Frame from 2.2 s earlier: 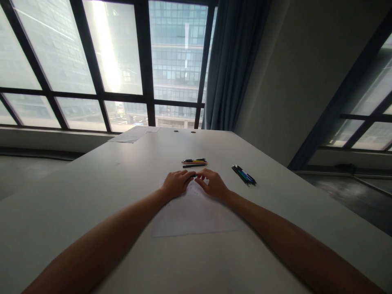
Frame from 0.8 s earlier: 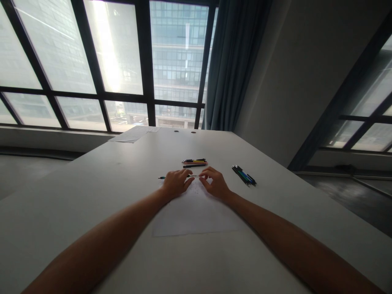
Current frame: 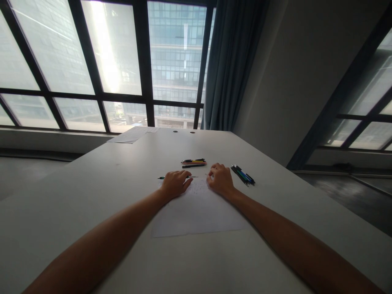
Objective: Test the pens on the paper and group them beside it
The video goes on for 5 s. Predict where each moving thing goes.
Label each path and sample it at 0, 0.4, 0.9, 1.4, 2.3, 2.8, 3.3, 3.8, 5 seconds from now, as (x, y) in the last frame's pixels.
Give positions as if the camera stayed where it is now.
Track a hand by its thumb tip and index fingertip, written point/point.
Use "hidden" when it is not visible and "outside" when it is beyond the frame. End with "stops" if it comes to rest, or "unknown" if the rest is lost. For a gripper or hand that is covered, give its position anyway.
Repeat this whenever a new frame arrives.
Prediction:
green pen: (176, 177) (176, 177) (175, 177) (168, 175) (182, 173) (187, 174) (188, 178) (189, 178) (184, 174)
thin pen refill: (195, 176) (195, 177) (194, 180) (203, 173) (206, 177) (205, 176) (205, 176) hidden (202, 176)
left hand: (191, 179)/(190, 176) (191, 179)/(190, 177) (194, 180)/(188, 181) (185, 173)/(183, 174) (181, 180)/(198, 168) (184, 179)/(199, 172) (182, 176)/(190, 171) (191, 179)/(194, 173) (187, 178)/(194, 174)
right hand: (209, 175)/(210, 177) (211, 174)/(210, 175) (197, 180)/(196, 181) (209, 175)/(208, 176) (203, 176)/(202, 174) (199, 179)/(199, 178) (205, 172)/(206, 174) (199, 181)/(198, 181) (207, 176)/(206, 178)

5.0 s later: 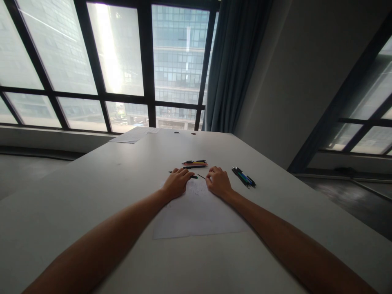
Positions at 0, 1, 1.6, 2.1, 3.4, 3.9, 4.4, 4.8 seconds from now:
thin pen refill: (203, 177) (200, 173) (199, 172) (201, 168) hidden hidden hidden hidden
right hand: (207, 177)/(207, 180) (207, 174)/(204, 175) (209, 177)/(210, 179) (206, 172)/(204, 173) (200, 178)/(199, 177) (201, 177)/(200, 179) (211, 169)/(209, 167) (210, 173)/(207, 174)

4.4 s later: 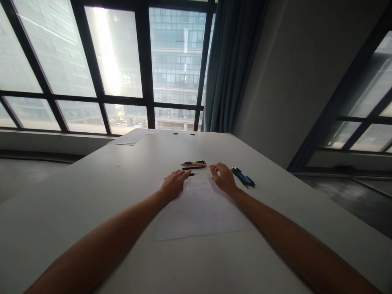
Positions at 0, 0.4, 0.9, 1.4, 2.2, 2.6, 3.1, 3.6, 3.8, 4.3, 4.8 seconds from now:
green pen: (183, 176) (182, 176) (184, 177) (188, 178) (188, 178) (189, 178) (188, 178) (190, 178) (194, 176) stops
left hand: (182, 180)/(193, 171) (182, 180)/(192, 172) (183, 181)/(193, 174) (183, 183)/(195, 175) (183, 183)/(195, 175) (183, 183)/(195, 176) (183, 182)/(196, 176) (189, 181)/(197, 177) (192, 180)/(192, 174) stops
right hand: (210, 169)/(208, 168) (209, 174)/(207, 174) (200, 177)/(198, 176) (199, 178)/(197, 177) (197, 176)/(199, 178) (199, 178)/(198, 180) (199, 180)/(198, 180) (200, 175)/(201, 183) (203, 173)/(204, 182) (206, 171)/(207, 180) (201, 176)/(198, 171)

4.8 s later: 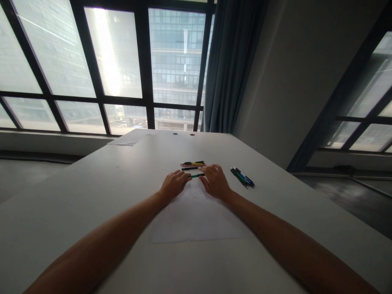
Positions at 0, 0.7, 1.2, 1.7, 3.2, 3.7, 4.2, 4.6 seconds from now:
green pen: (196, 176) (207, 182) (207, 181) (215, 169) (215, 175) (202, 184) (201, 184) (241, 161)
left hand: (192, 179)/(191, 176) (186, 178)/(184, 183) (186, 179)/(184, 184) (186, 181)/(185, 184) (189, 181)/(188, 182) (201, 199)/(206, 190) (199, 196)/(206, 186) (194, 185)/(195, 184)
right hand: (200, 176)/(197, 172) (193, 192)/(203, 189) (191, 192)/(202, 188) (211, 161)/(206, 170) (202, 173)/(204, 176) (198, 176)/(199, 170) (203, 172)/(199, 168) (237, 162)/(237, 158)

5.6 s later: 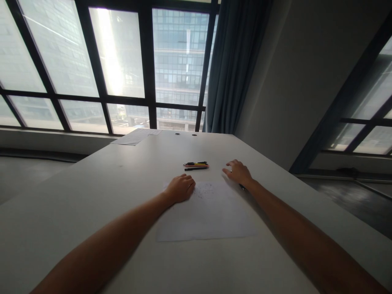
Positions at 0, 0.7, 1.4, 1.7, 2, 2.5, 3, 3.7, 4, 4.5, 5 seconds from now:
black pen: (195, 169) (197, 174) (197, 176) (196, 174) (195, 174) (191, 179) (195, 177) stops
left hand: (195, 185)/(194, 188) (195, 184)/(194, 188) (194, 179)/(195, 170) (190, 177)/(191, 175) (189, 178)/(190, 177) (188, 178)/(187, 179) (192, 179)/(189, 177) (191, 182)/(194, 179) stops
right hand: (223, 169)/(226, 166) (206, 175)/(204, 172) (202, 176)/(198, 176) (203, 173)/(202, 175) (203, 173)/(202, 174) (197, 182)/(197, 181) (203, 176)/(202, 175) (199, 175)/(200, 184) (199, 177)/(200, 187) (197, 177)/(197, 184) (197, 180)/(198, 178)

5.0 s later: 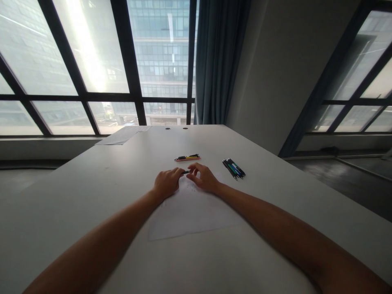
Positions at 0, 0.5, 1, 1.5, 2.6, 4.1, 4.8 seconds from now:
black pen: (185, 171) (183, 172) (182, 170) (182, 175) (181, 175) (182, 177) (176, 176)
right hand: (188, 174)/(189, 172) (192, 172)/(190, 171) (193, 170)/(189, 170) (190, 174)/(186, 173) (195, 168)/(195, 166) (190, 176)/(188, 176) (202, 170)/(203, 170)

